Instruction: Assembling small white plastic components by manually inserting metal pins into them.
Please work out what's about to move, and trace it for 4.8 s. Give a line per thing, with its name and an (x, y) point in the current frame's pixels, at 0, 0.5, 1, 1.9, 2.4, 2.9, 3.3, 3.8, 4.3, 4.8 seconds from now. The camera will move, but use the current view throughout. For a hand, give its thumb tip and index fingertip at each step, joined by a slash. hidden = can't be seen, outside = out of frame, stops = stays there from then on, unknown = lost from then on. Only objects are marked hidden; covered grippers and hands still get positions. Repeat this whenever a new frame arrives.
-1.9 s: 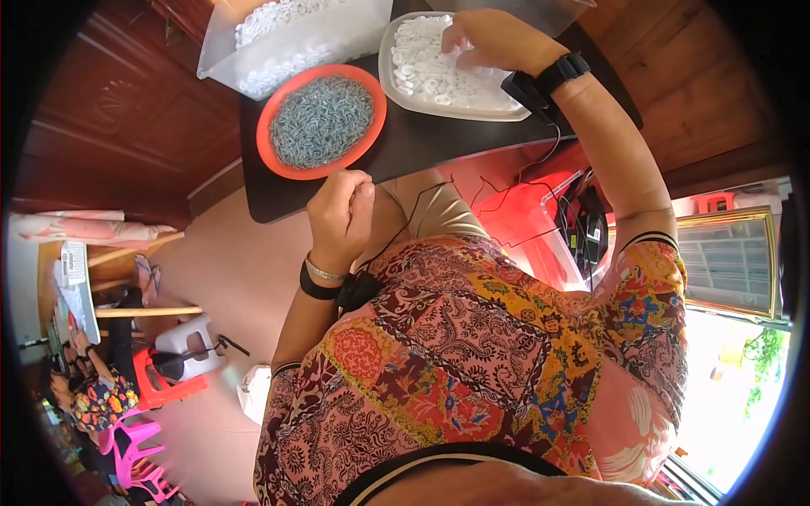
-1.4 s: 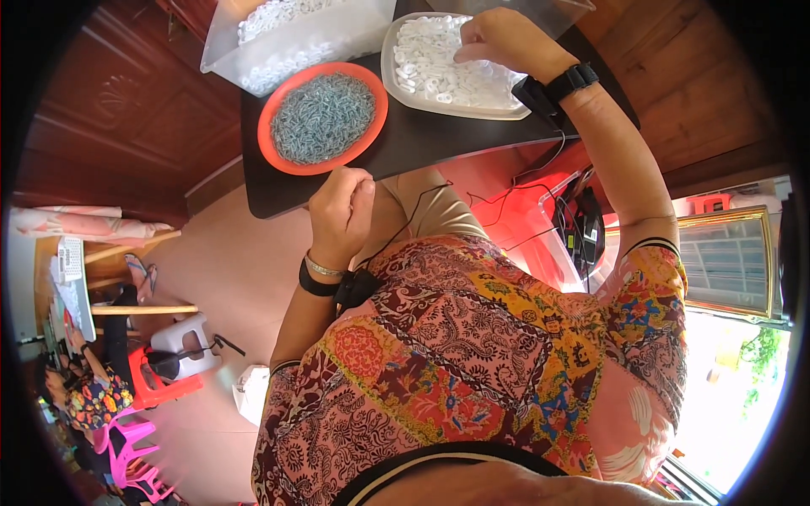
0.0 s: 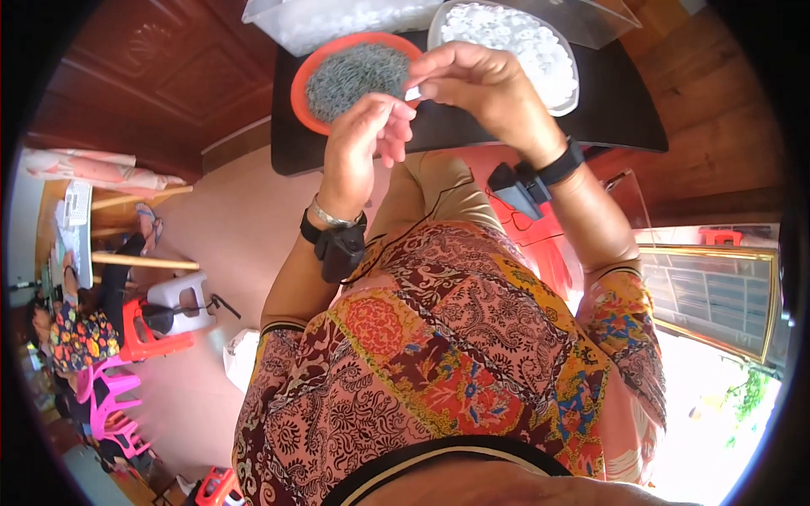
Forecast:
small white plastic insert: (413, 94) (352, 128) (355, 139) (340, 143) (349, 115) (368, 118) (369, 122) (368, 124) (367, 125) (387, 127)
small metal spring pin: hidden hidden hidden hidden hidden (370, 111) (369, 117) (376, 118) (383, 119) (390, 119)
left hand: (381, 104)/(405, 115) (341, 129)/(356, 137) (348, 141)/(357, 149) (331, 142)/(348, 147) (343, 115)/(360, 121) (361, 120)/(376, 126) (367, 122)/(379, 130) (370, 129)/(383, 138) (360, 125)/(372, 133) (382, 126)/(390, 134)
right hand: (431, 87)/(413, 72) (368, 131)/(360, 120) (370, 142)/(366, 136) (371, 74)/(377, 66) (366, 68)/(363, 83) (373, 99)/(370, 109) (374, 108)/(374, 115) (376, 121)/(377, 127) (472, 67)/(472, 53) (508, 54)/(510, 48)

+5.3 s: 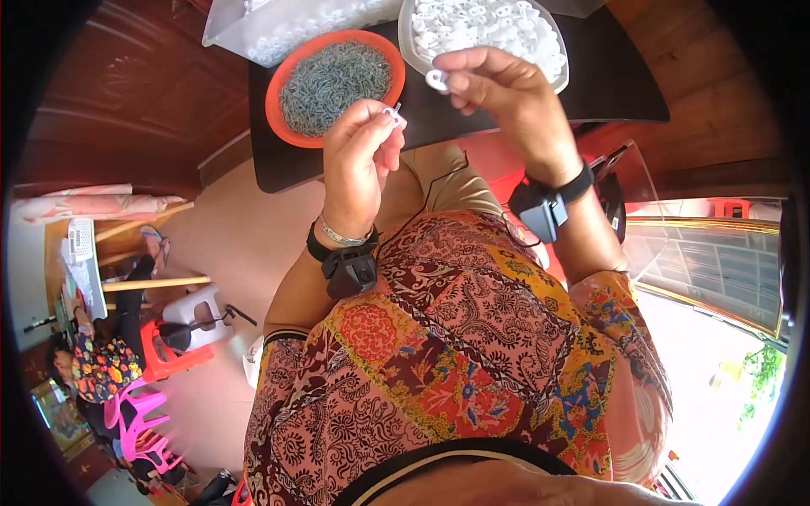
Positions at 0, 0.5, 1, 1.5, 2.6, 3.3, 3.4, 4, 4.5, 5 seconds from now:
small white plastic insert: (395, 118) (388, 122) (381, 126) (380, 130) (380, 135) (383, 141) (383, 141) (385, 136) (376, 154) (377, 153)
small metal spring pin: (397, 109) (390, 113) (384, 117) (382, 122) (384, 128) (387, 132) (386, 132) hidden hidden hidden
white two-hole plastic housing: (438, 81) (416, 102) (406, 112) (387, 111) (387, 117) (389, 120) (387, 123) (383, 125) (377, 141) (378, 142)
right hand: (456, 81)/(438, 67) (434, 99)/(413, 94) (416, 110)/(406, 104) (404, 109)/(400, 105) (399, 122)/(392, 109) (400, 128)/(393, 115) (399, 129)/(391, 116) (389, 146)/(386, 120) (393, 160)/(379, 131) (392, 161)/(375, 133)

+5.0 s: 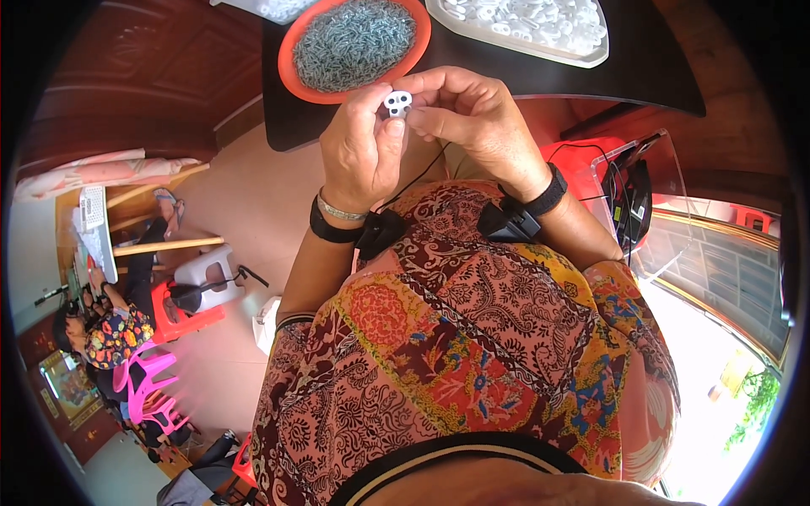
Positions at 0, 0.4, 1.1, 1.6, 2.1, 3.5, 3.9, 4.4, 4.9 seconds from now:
white two-hole plastic housing: (397, 100) (399, 100) (398, 104) (400, 107) (396, 118) hidden hidden hidden hidden
left hand: (397, 119)/(386, 89) (399, 117)/(387, 90) (400, 120)/(386, 93) (404, 122)/(392, 95) (401, 134)/(391, 108) (404, 119)/(402, 98) (413, 118)/(413, 103) stops
right hand: (413, 120)/(395, 89) (413, 118)/(397, 91) (413, 121)/(396, 88) (415, 119)/(399, 95) (411, 130)/(397, 108) outside outside outside outside

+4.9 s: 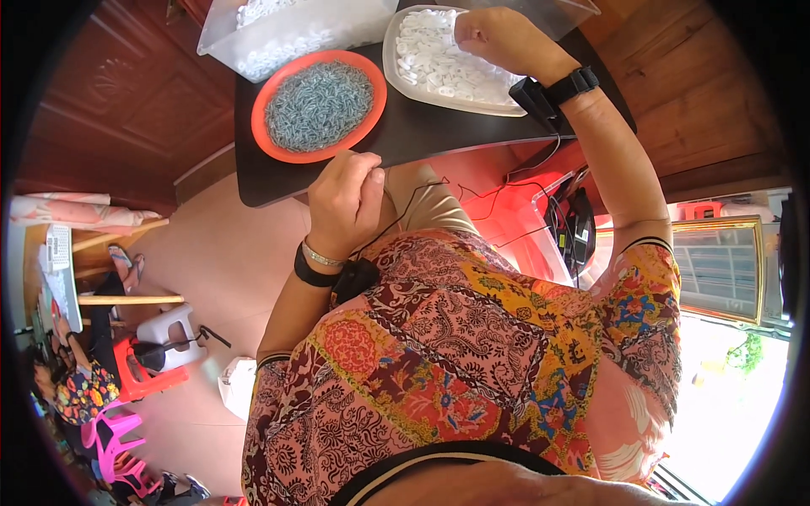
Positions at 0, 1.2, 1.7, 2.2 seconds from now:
small white plastic insert: hidden hidden (358, 144) (312, 144)
left hand: (376, 171)/(376, 165) (389, 134)/(389, 130) (347, 140)/(357, 148) (310, 150)/(318, 155)
right hand: (467, 42)/(467, 41) (456, 38)/(455, 39) (353, 129)/(350, 130) (327, 147)/(322, 144)

